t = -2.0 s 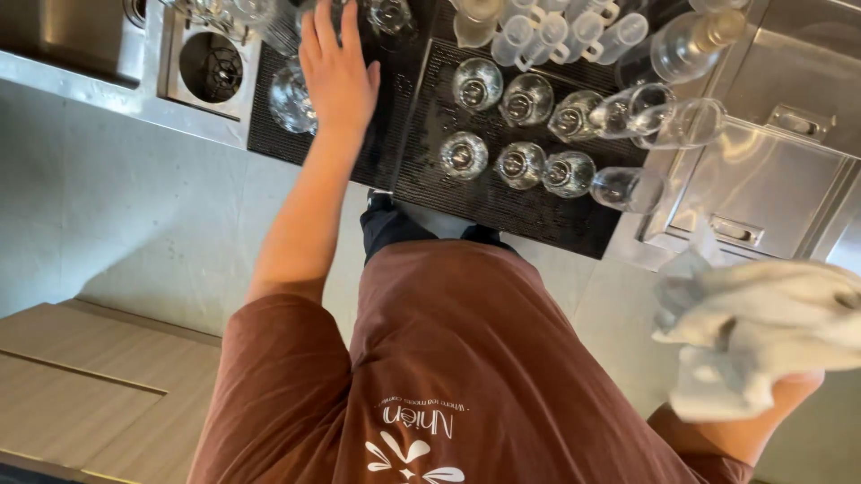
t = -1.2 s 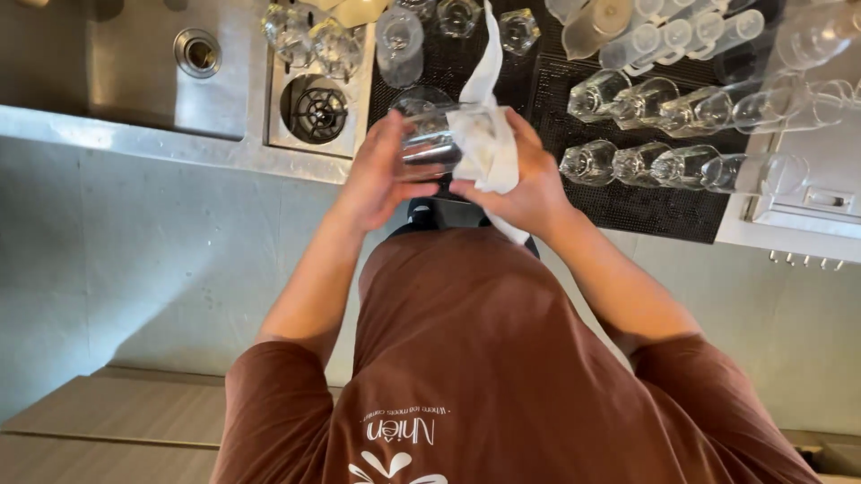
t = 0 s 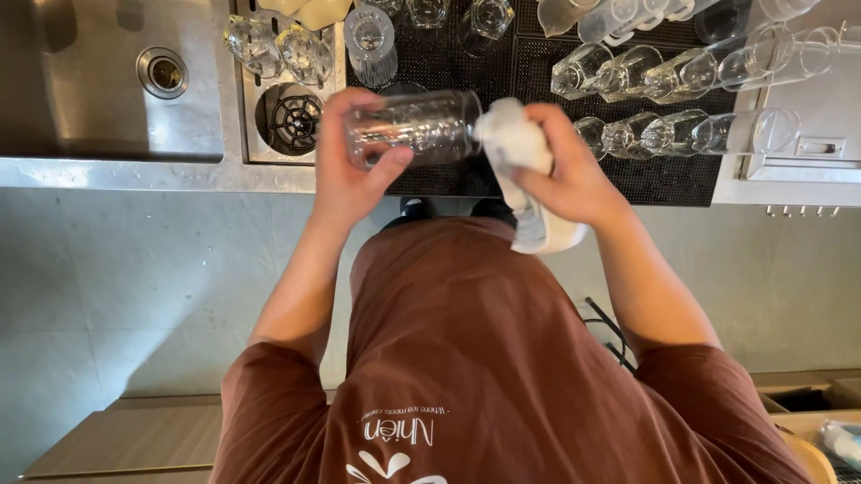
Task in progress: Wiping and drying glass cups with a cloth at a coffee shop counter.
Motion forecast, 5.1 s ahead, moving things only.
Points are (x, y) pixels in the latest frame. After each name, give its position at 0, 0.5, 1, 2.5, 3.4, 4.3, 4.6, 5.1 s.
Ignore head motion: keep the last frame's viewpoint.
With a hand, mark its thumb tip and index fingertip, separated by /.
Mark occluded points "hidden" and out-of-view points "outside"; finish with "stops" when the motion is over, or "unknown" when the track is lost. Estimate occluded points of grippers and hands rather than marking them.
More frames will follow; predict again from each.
white cloth: (525, 168) (491, 212) (489, 172) (475, 150) (481, 142) (457, 133) (454, 120) (490, 138)
tall clear glass: (412, 128) (460, 176) (455, 155) (456, 143) (473, 129) (439, 115) (442, 110) (439, 99)
left hand: (409, 152)/(370, 96) (454, 191)/(450, 136) (441, 161)/(428, 115) (428, 127)/(433, 109) (458, 137)/(427, 78) (413, 82)/(420, 75) (441, 90)/(395, 58) (422, 76)/(422, 40)
right hand: (509, 170)/(519, 118) (466, 177)/(473, 163) (502, 175)/(519, 145) (540, 187)/(518, 159) (503, 174)/(483, 178) (491, 197)/(502, 139) (486, 177)/(491, 145) (531, 186)/(521, 166)

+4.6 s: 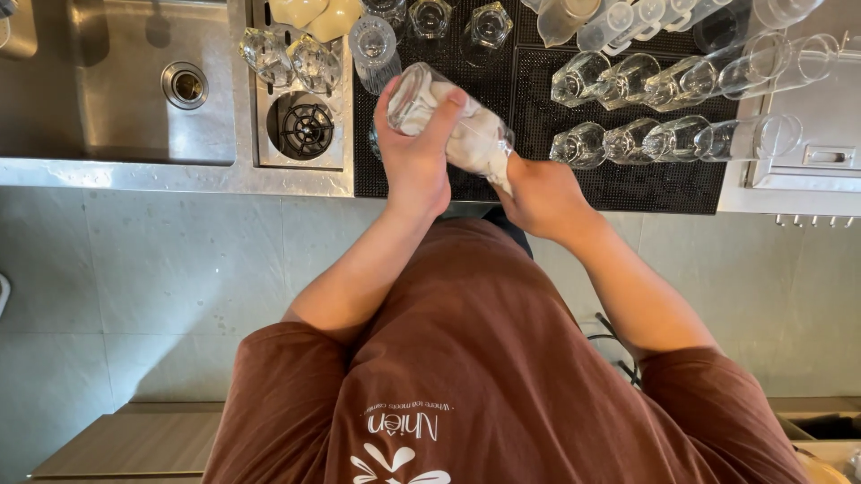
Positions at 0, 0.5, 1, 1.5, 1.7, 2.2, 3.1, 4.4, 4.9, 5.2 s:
white cloth: (464, 132) (499, 148) (481, 143) (493, 152) (633, 175) (481, 140) (493, 158) (576, 281) (610, 274) (612, 266)
tall clear glass: (451, 121) (447, 109) (466, 126) (428, 110) (367, 90) (458, 188) (429, 130) (589, 237) (622, 227) (619, 219)
short faceted glass: (579, 145) (579, 145) (579, 145) (579, 145) (579, 145) (579, 145) (579, 145) (579, 145) (579, 145) (562, 118)
left hand: (450, 102)/(407, 73) (430, 87)/(431, 54) (459, 98)/(453, 83) (405, 110)/(413, 45) (317, 82)/(341, 58) (434, 108)/(423, 76) (398, 97)/(417, 95) (598, 202)/(634, 200) (558, 163)/(599, 105) (550, 139)/(580, 128)
right hand: (495, 187)/(500, 156) (538, 194)/(529, 176) (515, 181)/(512, 166) (546, 187)/(535, 189) (746, 185)/(687, 140) (457, 160)/(478, 88) (480, 159)/(504, 76) (591, 262)/(590, 257) (648, 246)/(641, 245) (646, 234)/(641, 238)

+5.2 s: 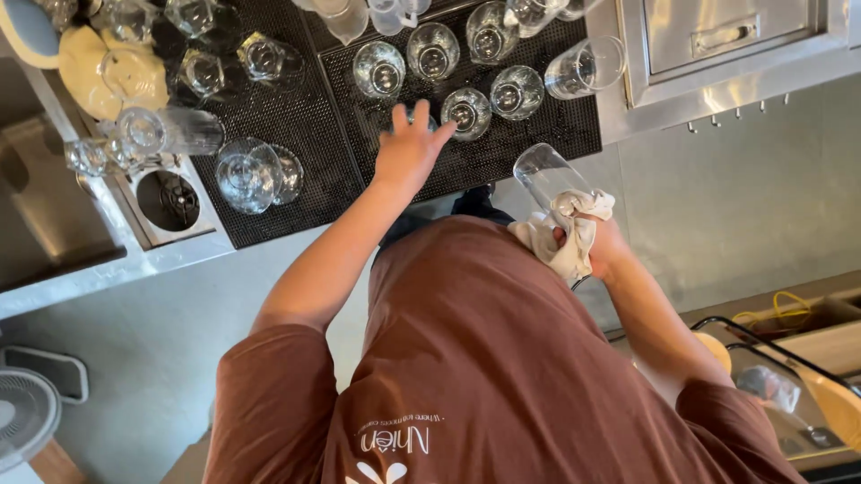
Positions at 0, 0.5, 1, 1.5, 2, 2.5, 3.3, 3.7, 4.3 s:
white cloth: (568, 233) (571, 231) (570, 230) (558, 179) (558, 136) (569, 136) (435, 57) (452, 39) (452, 39)
tall clear glass: (553, 186) (557, 183) (551, 185) (555, 120) (549, 91) (576, 88) outside stops
tall clear glass: (585, 67) (585, 67) (585, 67) (585, 67) (585, 67) (585, 67) (585, 67) (585, 67) (667, 74)
tall clear glass: (534, 11) (534, 11) (534, 11) (534, 11) (534, 11) (534, 11) (534, 11) (534, 11) outside
short faceted glass: (414, 130) (386, 128) (390, 140) stops
short faceted glass: (465, 113) (433, 120) stops
short faceted glass: (517, 91) (517, 91) (517, 91) (505, 92) (508, 97) (507, 100) (499, 99) (495, 98) hidden
left hand: (424, 147)/(450, 124) (403, 163)/(419, 126) (492, 141)/(501, 117) (491, 123)/(489, 124) (469, 156)/(469, 128) (533, 134)/(552, 77) (565, 120)/(555, 71) (550, 58)/outside (579, 41)/(577, 30)
right hand: (574, 201)/(569, 207) (569, 203)/(568, 203) (564, 207)/(561, 203) (557, 137)/(550, 141) (569, 92)/(545, 97) (584, 100)/(574, 98) (437, 143)/(460, 63) (635, 127)/(687, 80) (608, 98)/(654, 54)

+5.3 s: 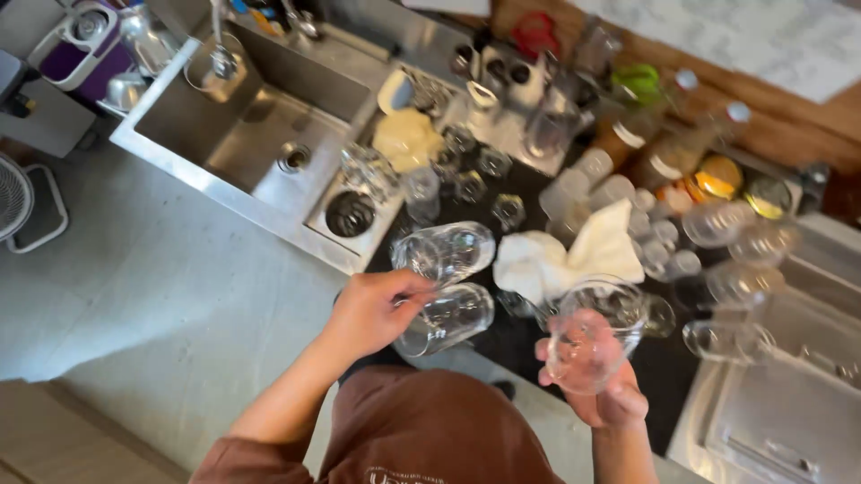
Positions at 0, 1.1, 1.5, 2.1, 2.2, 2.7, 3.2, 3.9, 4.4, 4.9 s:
tall clear glass: (444, 251) (229, 136) (195, 101) outside outside outside outside outside outside hidden
tall clear glass: (447, 319) (282, 207) (267, 195) (286, 115) (282, 72) (290, 15) (285, 5) outside outside hidden
left hand: (429, 296)/(431, 287) (255, 185)/(262, 177) (235, 167)/(237, 157) (236, 72)/(222, 1) (233, 56)/outside (258, 19)/outside (250, 10)/outside outside outside unknown

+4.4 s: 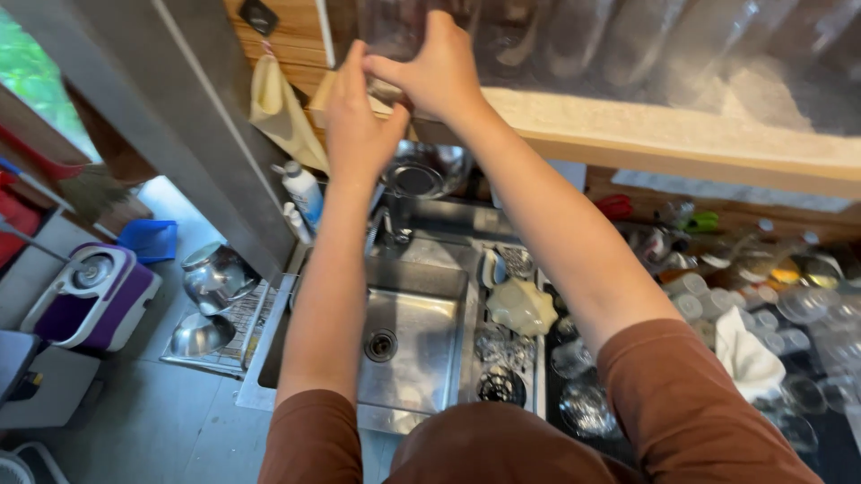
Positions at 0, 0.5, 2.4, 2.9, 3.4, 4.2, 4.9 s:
white cloth: (747, 354) (747, 354) (747, 354) (747, 354) (747, 354) (696, 373) (741, 396)
tall clear glass: (809, 404) (809, 404) (492, 22) hidden hidden hidden hidden
tall clear glass: (393, 47) hidden hidden (377, 72) hidden hidden hidden
clear drinking glass: hidden hidden hidden hidden hidden (545, 320) (529, 304)
right hand: (367, 58)/(412, 19) (598, 372)/(590, 365) (444, 105)/(477, 52) unknown

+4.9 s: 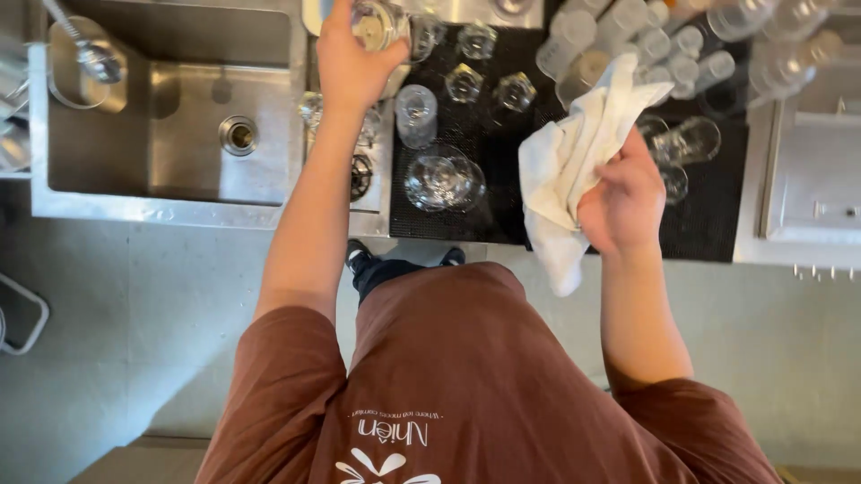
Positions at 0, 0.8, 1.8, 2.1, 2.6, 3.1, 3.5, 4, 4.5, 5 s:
white cloth: (576, 161) (321, 188) (282, 223) (356, 170) (326, 168) (411, 182) (364, 180) (370, 172) (340, 170) (399, 116)
clear drinking glass: (377, 27) (321, 220) (284, 213) (250, 203) (289, 161) (329, 156) (330, 167) (330, 152) (322, 149) (200, 84)
left hand: (399, 46)/(362, 0) (250, 217)/(286, 195) (272, 206)/(279, 184) (266, 217)/(221, 184) (261, 159)/(250, 130) (327, 167)/(307, 127) (308, 155)/(302, 119) (321, 168)/(296, 105) (282, 126)/(302, 121) (176, 95)/(130, 21)
right hand: (607, 161)/(602, 95) (335, 255)/(296, 200) (294, 206)/(236, 208) (325, 163)/(311, 150) (347, 169)/(339, 149) (407, 179)/(420, 139) (398, 212)/(347, 186) (379, 173)/(399, 99) (346, 165)/(314, 96) (383, 72)/(369, 32)

